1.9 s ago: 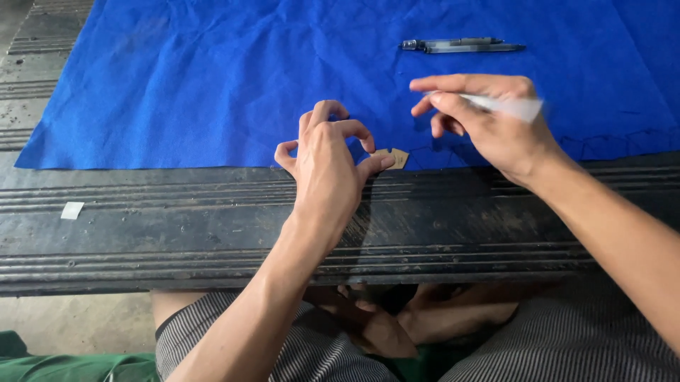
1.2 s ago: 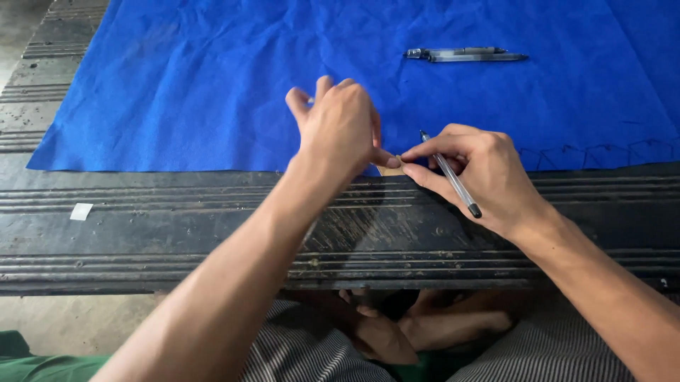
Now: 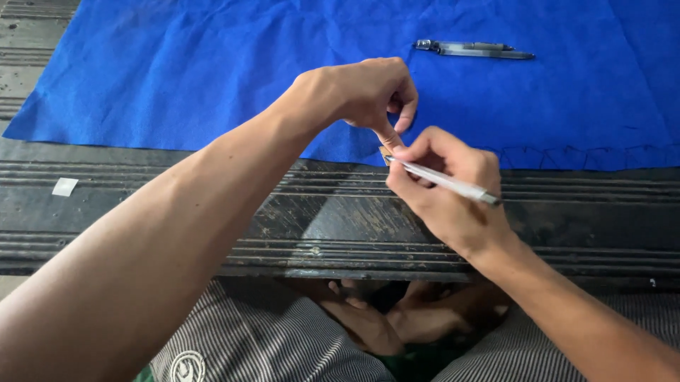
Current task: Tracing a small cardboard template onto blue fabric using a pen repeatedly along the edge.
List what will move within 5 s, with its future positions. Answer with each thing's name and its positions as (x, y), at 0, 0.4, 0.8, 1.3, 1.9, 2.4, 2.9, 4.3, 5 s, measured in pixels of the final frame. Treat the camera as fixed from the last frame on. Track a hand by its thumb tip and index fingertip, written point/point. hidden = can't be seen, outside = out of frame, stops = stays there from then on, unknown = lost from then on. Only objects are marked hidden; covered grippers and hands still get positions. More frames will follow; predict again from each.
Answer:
clear ballpoint pen with black end: (444, 180) (414, 181) (394, 186) (377, 185) (372, 197) (370, 200) (370, 207) (487, 189) (549, 115)
left hand: (403, 160)/(394, 133) (388, 145)/(392, 135) (388, 146)/(392, 136) (367, 120)/(388, 137) (376, 135)/(392, 139) (381, 137)/(391, 140) (389, 141)/(390, 137) (389, 141)/(395, 136) (400, 145)/(393, 140)
right hand: (393, 163)/(405, 168) (390, 158)/(395, 162) (381, 156)/(389, 167) (386, 163)/(388, 165) (373, 166)/(380, 165) (380, 168)/(378, 163) (377, 172)/(384, 179) (451, 137)/(462, 147) (483, 116)/(476, 119)

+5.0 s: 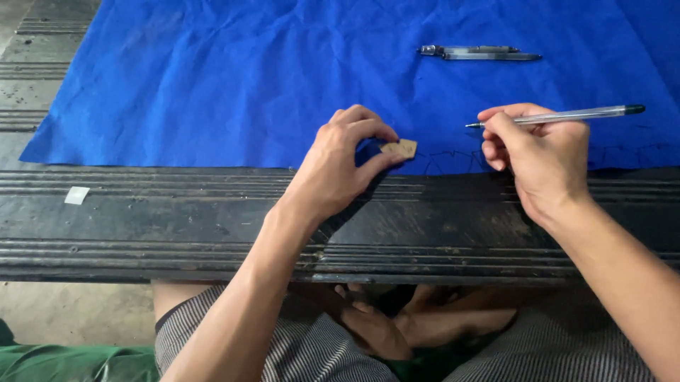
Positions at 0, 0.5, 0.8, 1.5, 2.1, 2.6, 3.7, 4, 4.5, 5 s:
small cardboard template: (398, 150) (383, 132) (383, 139) (383, 140) (378, 145) (371, 145) stops
clear ballpoint pen with black end: (555, 117) (532, 116) (555, 103) (529, 118) (484, 121) (461, 113) (457, 117) (457, 115) (469, 95) (498, 103)
left hand: (403, 150)/(397, 145) (385, 133)/(378, 128) (389, 142)/(382, 131) (382, 144)/(381, 136) (374, 153)/(379, 139) (364, 146)/(369, 139) (376, 146)/(369, 140) stops
right hand: (487, 120)/(480, 122) (480, 100)/(465, 91) (501, 87)/(484, 78) (485, 108)/(481, 91) (424, 124)/(416, 131) (398, 117)/(416, 145) (394, 124)/(414, 149) (395, 123)/(414, 147) (410, 91)/(417, 123) (456, 74)/(450, 85)

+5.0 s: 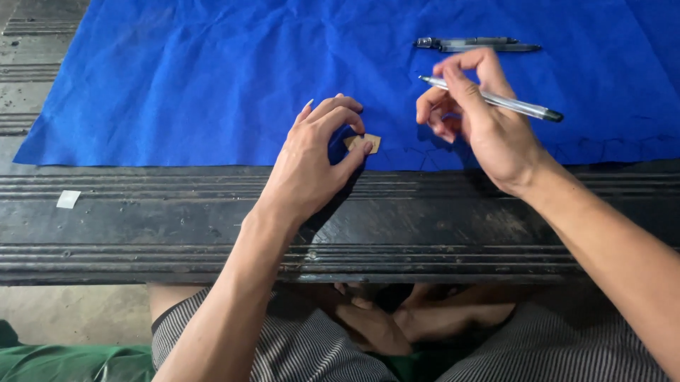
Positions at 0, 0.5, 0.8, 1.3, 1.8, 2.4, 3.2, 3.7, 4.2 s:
clear ballpoint pen with black end: (491, 98) (452, 110) (452, 114) (453, 112) (453, 114) (457, 113) (452, 114) (519, 96) (504, 118)
right hand: (447, 69)/(442, 80) (376, 127)/(410, 152) (383, 127)/(413, 155) (384, 124)/(416, 152) (386, 130)/(419, 155) (386, 126)/(418, 152) (385, 127)/(415, 155) (454, 93)/(459, 126) (441, 119)/(459, 152)

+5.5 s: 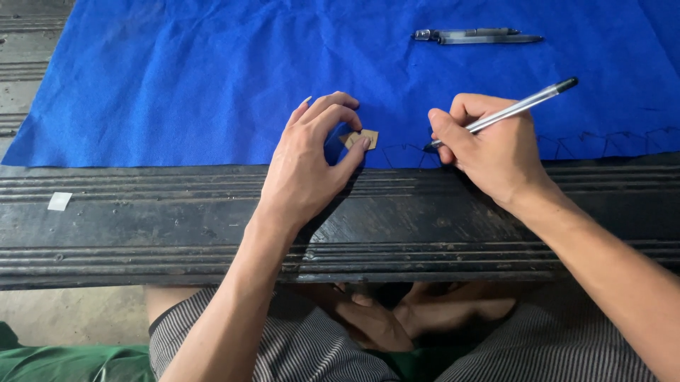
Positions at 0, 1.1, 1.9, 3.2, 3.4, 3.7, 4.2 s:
clear ballpoint pen with black end: (501, 115) (514, 100) (464, 102) (470, 100) stops
right hand: (431, 112)/(451, 146) (454, 111)/(468, 137) (394, 110)/(421, 137) (405, 110)/(436, 137) (407, 110)/(437, 137) (410, 116)/(438, 138) (409, 116)/(438, 143)

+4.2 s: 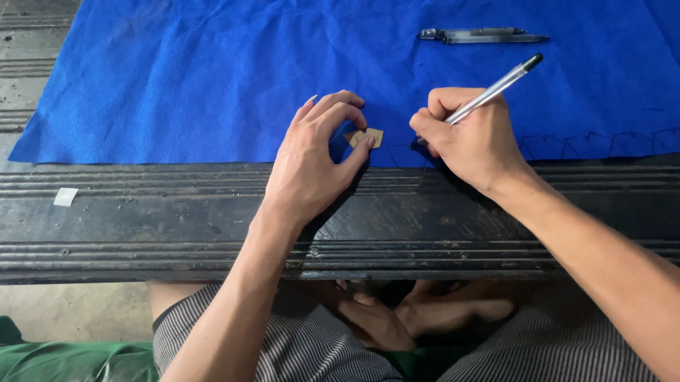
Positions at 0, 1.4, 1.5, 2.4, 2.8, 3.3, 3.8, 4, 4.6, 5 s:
small cardboard template: (364, 138) (365, 138) (364, 138) (380, 140) (382, 147) (391, 156) stops
clear ballpoint pen with black end: (480, 99) (529, 94) (532, 100) (477, 121) (478, 126) (477, 127) (461, 141) (455, 153) stops
blue fabric sheet: (364, 67) (364, 67) (364, 67) (381, 62) stops
left hand: (372, 138)/(364, 134) (372, 138)/(364, 133) (373, 138)/(365, 133) (389, 138)/(381, 135) (393, 150)/(385, 141) (397, 161)/(393, 147) (396, 160)/(389, 141) (397, 162)/(389, 140) (385, 155)/(383, 146) (386, 154)/(385, 145)
right hand: (414, 114)/(443, 142) (467, 64)/(468, 109) (484, 49)/(479, 75) (433, 128)/(461, 117) (433, 133)/(453, 122) (438, 100)/(430, 101) (417, 133)/(410, 121) (404, 155)/(402, 135) (402, 162)/(403, 139) (402, 162)/(402, 138)

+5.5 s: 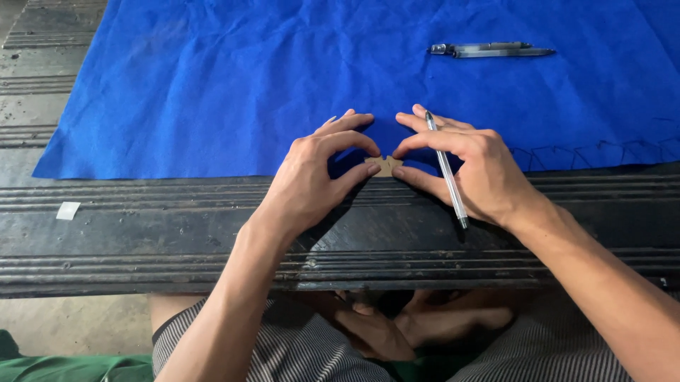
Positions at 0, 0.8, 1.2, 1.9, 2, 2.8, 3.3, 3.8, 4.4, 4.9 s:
clear ballpoint pen with black end: (447, 170) (454, 152) (459, 150) (448, 174) (447, 174) (453, 173) (446, 177) (468, 167) (494, 146) (476, 161)
left hand: (379, 164)/(380, 156) (377, 166)/(379, 158) (379, 165)/(380, 157) (378, 164)/(379, 157) (379, 164)/(380, 157) (377, 165)/(380, 158) (379, 161)/(380, 157) (398, 167)/(374, 162) stops
right hand: (396, 178)/(397, 154) (416, 144)/(415, 108) (420, 142)/(418, 107) (396, 172)/(400, 153) (394, 171)/(398, 152) (405, 160)/(403, 153) (394, 172)/(399, 158) (423, 140)/(406, 143) (422, 158)/(427, 154) (410, 178)/(419, 176)

